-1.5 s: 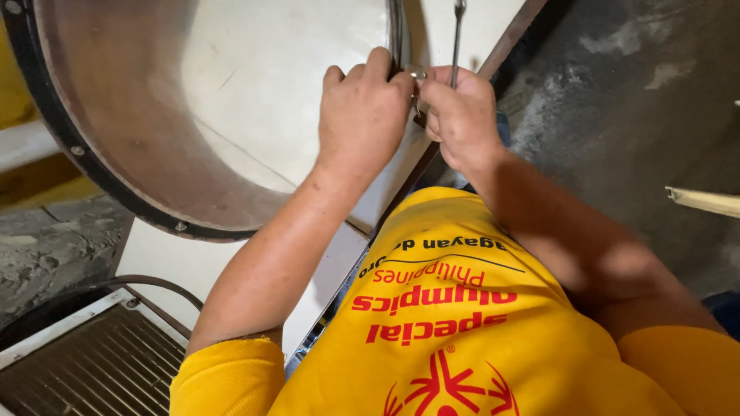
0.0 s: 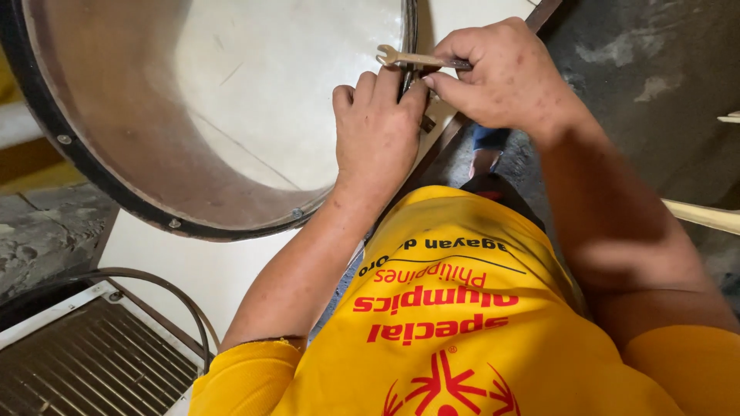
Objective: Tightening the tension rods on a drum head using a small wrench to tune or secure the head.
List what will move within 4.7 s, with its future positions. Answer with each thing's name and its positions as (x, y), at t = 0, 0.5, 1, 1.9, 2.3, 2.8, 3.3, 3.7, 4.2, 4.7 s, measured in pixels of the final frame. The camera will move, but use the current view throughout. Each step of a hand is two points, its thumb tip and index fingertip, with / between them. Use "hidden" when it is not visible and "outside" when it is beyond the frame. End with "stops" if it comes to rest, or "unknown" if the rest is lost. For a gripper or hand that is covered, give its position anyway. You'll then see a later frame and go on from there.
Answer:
small metal wrench: (437, 61) (447, 56) (443, 48) (448, 54) (437, 47) (428, 42) (440, 40) (437, 39) (449, 41) (487, 28)
large drum with clear head: (214, 72) (216, 71) (214, 75) (213, 73) (210, 76) (207, 83) (205, 79) (203, 83) (205, 85) (214, 71)
left hand: (401, 101)/(417, 89) (399, 104)/(415, 96) (402, 107)/(420, 92) (404, 102)/(419, 87) (402, 100)/(420, 83) (414, 105)/(418, 92) (414, 99)/(423, 83) (417, 98)/(421, 85) (405, 104)/(420, 92) (432, 92)/(422, 86)
right hand: (435, 77)/(440, 74) (447, 72)/(432, 67) (435, 77)/(441, 73) (437, 93)/(452, 81) (425, 74)/(445, 75) (434, 68)/(453, 63) (438, 73)/(451, 66) (441, 75)/(445, 68) (425, 65)/(474, 80) (467, 45)/(475, 69)

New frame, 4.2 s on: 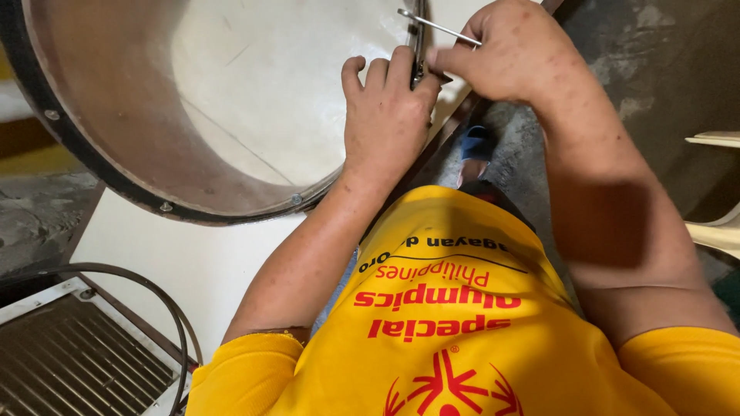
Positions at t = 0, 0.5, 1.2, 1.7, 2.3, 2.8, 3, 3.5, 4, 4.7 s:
small metal wrench: (456, 35) (492, 25) (481, 52) (466, 42) (462, 41) (469, 36) (471, 38) (462, 30) (462, 30) (482, 41)
large drum with clear head: (214, 60) (225, 47) (235, 40) (227, 46) (222, 46) (219, 45) (219, 47) (237, 34) (241, 28) (218, 39)
left hand: (412, 94)/(427, 82) (437, 83)/(427, 77) (432, 80)/(426, 71) (433, 79)/(426, 83) (433, 85)/(430, 77) (419, 81)/(422, 75) (414, 80)/(423, 65) (416, 87)/(434, 66) (423, 77)/(432, 60) (419, 101)/(430, 58)
right hand: (432, 57)/(478, 74) (472, 40)/(478, 63) (453, 70)/(453, 75) (441, 72)/(446, 69) (437, 75)/(446, 73) (437, 71)/(441, 65) (436, 74)/(442, 66) (433, 70)/(438, 61) (434, 67)/(453, 68) (454, 66)/(449, 66)

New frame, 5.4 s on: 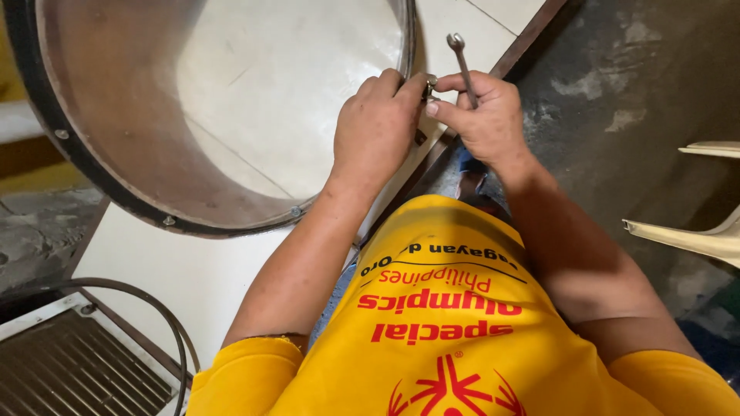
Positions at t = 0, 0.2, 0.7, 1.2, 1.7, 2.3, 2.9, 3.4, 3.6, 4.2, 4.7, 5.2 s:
small metal wrench: (467, 81) (464, 87) (457, 94) (480, 78) (462, 75) (460, 68) (461, 69) (525, 38) outside outside (467, 21) (465, 62)
large drum with clear head: (214, 69) (215, 71) (214, 68) (214, 72) (212, 92) (219, 111) (220, 108) (215, 88) (214, 82) (281, 85) (311, 79) (311, 79)
left hand: (407, 109)/(419, 78) (409, 112)/(419, 84) (400, 112)/(411, 102) (402, 122)/(412, 84) (391, 137)/(414, 81) (409, 123)/(409, 85) (390, 126)/(407, 84) (388, 131)/(393, 86) (378, 180)/(374, 135) (322, 189)/(248, 236) (451, 137)/(422, 127) (436, 99)/(421, 91)
right hand: (429, 107)/(437, 88) (428, 112)/(436, 92) (428, 108)/(435, 92) (445, 102)/(449, 78) (423, 110)/(439, 68) (421, 101)/(427, 74) (423, 103)/(430, 76) (499, 66)/(497, 46) (496, 3)/(497, 0) outside (455, 63)/(440, 56) (454, 96)/(440, 80)

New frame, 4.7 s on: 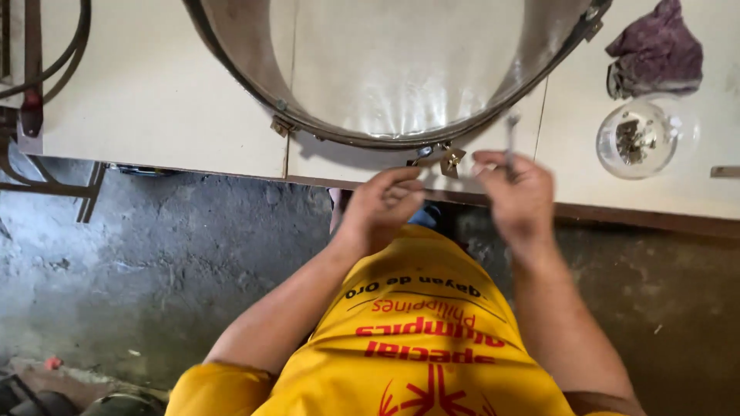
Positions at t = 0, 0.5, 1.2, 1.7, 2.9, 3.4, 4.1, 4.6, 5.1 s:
small metal wrench: (510, 156) (481, 173) (475, 164) (477, 169) (507, 160) (585, 109) hidden hidden (567, 91)
large drum with clear head: (393, 29) (393, 29) (393, 29) (393, 29) (393, 29) (393, 29) (418, 9) outside (371, 4)
left hand: (419, 198)/(414, 170) (441, 168)/(442, 152) (433, 167)/(443, 167) (434, 165)/(436, 157) (429, 168)/(434, 174) (323, 166)/(315, 153) (275, 85)/(206, 43) (231, 69)/(176, 13) (204, 61)/outside
right hand: (476, 166)/(475, 151) (452, 180)/(458, 161) (449, 175)/(455, 165) (449, 176)/(453, 166) (479, 165)/(481, 151) (547, 123)/(556, 106) outside/(607, 1) (558, 29)/(565, 28) (523, 96)/(545, 103)

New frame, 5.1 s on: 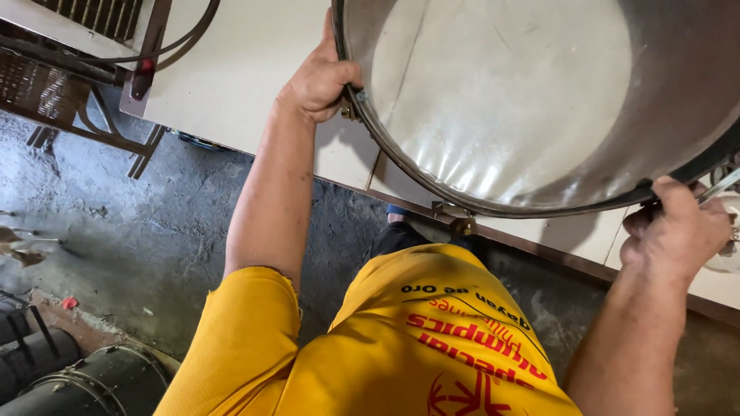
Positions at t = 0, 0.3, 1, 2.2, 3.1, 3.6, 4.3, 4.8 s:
small metal wrench: (715, 191) (705, 194) (735, 254) (644, 293) (667, 254) (633, 234) (607, 216) (620, 211)
large drum with clear head: (532, 64) (535, 63) (556, 62) (560, 97) (572, 91) (559, 40) (559, 16) (565, 11)
left hand: (356, 82)/(357, 5) (358, 70)/outside (347, 76)/(338, 49) (621, 276)/(612, 270) (631, 249)/(658, 214) (587, 213)/(648, 175) (578, 206)/(649, 171) (595, 204)/(656, 164)
right hand: (661, 182)/(683, 194) (654, 188)/(668, 197) (693, 240)/(702, 239) (615, 285)/(619, 281) (667, 276)/(663, 244) (626, 259)/(642, 232) (591, 226)/(601, 213) (610, 219)/(615, 206)

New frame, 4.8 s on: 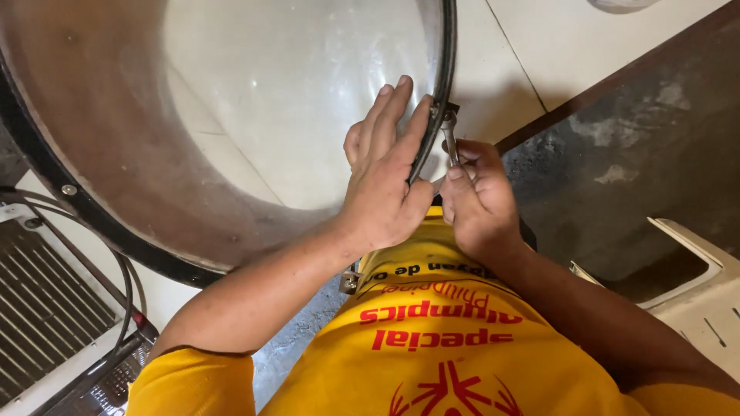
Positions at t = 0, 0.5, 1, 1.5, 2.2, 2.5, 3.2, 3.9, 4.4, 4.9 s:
small metal wrench: (453, 153) (453, 154) (446, 155) (459, 148) (459, 99) (481, 128) (442, 148) (465, 126) (464, 93) (451, 74)
large drum with clear head: (214, 92) (219, 88) (230, 104) (231, 111) (227, 113) (225, 116) (221, 118) (221, 124) (216, 122) (209, 117)
left hand: (424, 175)/(425, 99) (421, 181)/(426, 96) (424, 178)/(422, 97) (418, 179)/(422, 97) (416, 176)/(420, 93) (417, 179)/(418, 90) (420, 175)/(420, 94) (411, 179)/(416, 91) (406, 166)/(407, 76) (411, 162)/(403, 84)
right hand: (451, 171)/(446, 151) (460, 167)/(450, 169) (449, 170)/(441, 171) (462, 163)/(457, 171) (461, 109)/(456, 122) (489, 141)/(463, 138) (439, 163)/(436, 150) (474, 138)/(470, 140) (478, 97)/(468, 110) (515, 58)/(507, 71)

